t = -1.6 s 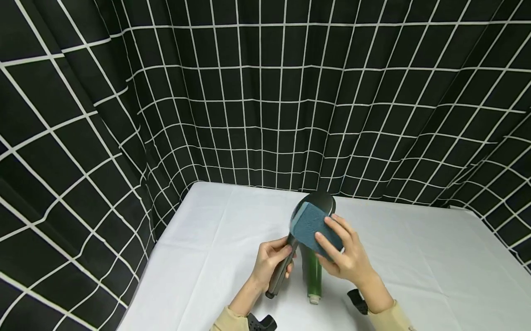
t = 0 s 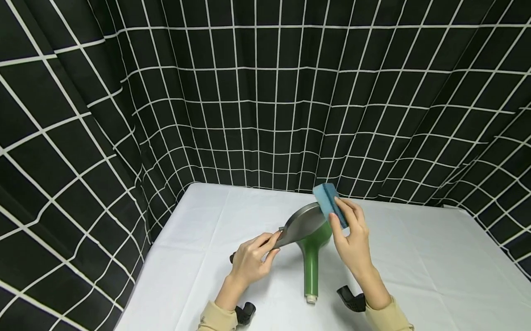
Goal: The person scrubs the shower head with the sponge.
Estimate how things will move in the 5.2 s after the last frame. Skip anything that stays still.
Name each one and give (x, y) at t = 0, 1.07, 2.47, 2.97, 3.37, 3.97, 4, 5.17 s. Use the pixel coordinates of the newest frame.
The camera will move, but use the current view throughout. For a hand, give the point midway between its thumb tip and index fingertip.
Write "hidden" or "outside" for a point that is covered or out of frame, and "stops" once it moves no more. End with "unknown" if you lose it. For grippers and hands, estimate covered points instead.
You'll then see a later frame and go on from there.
gray metallic shower head: (290, 234) (307, 222) (295, 242) (302, 241) (303, 240) (300, 234) (301, 234) (295, 215)
blue sponge: (330, 205) (297, 231) (307, 215) (323, 205) (318, 208) (327, 212) (331, 208) (285, 243)
left hand: (286, 241) (288, 244) (300, 247) (303, 248) (304, 249) (300, 245) (300, 245) (286, 238)
right hand: (338, 209) (302, 242) (311, 227) (326, 215) (321, 218) (330, 220) (332, 217) (288, 255)

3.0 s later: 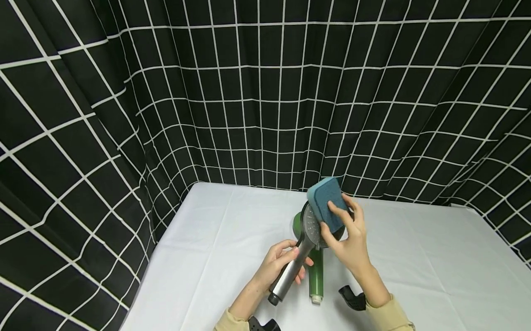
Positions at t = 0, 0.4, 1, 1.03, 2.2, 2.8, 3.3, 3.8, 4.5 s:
gray metallic shower head: (307, 241) (308, 241) (305, 234) (306, 234) (299, 215) (298, 207) (282, 216) stops
blue sponge: (328, 205) (322, 208) (332, 212) (336, 208) (289, 244) (297, 239) (282, 291) (285, 268) (304, 236)
left hand: (308, 249) (309, 249) (305, 245) (305, 245) (290, 238) (289, 231) (285, 233) (291, 239) (294, 238)
right hand: (331, 216) (326, 218) (335, 220) (338, 217) (292, 256) (298, 252) (289, 303) (291, 284) (306, 251)

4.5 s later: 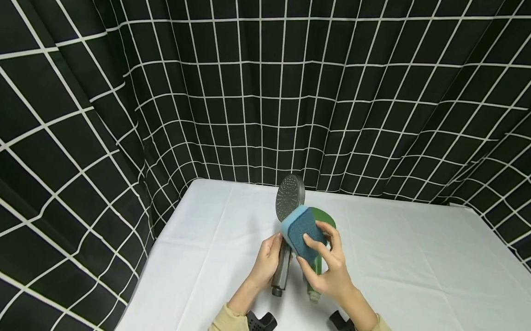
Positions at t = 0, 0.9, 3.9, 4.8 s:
blue sponge: (304, 234) (296, 242) (276, 278) (287, 245)
right hand: (305, 249) (301, 258) (285, 289) (293, 260)

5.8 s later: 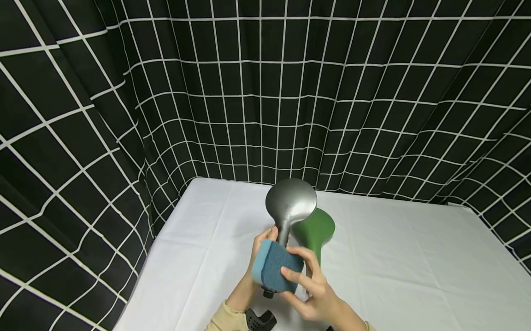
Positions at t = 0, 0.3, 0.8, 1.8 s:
gray metallic shower head: (285, 221) (288, 225) (274, 229) (269, 236)
blue sponge: (277, 267) (316, 217) (348, 237) (345, 261)
left hand: (289, 235) (293, 238) (283, 241) (270, 245)
right hand: (285, 280) (317, 232) (354, 242) (349, 267)

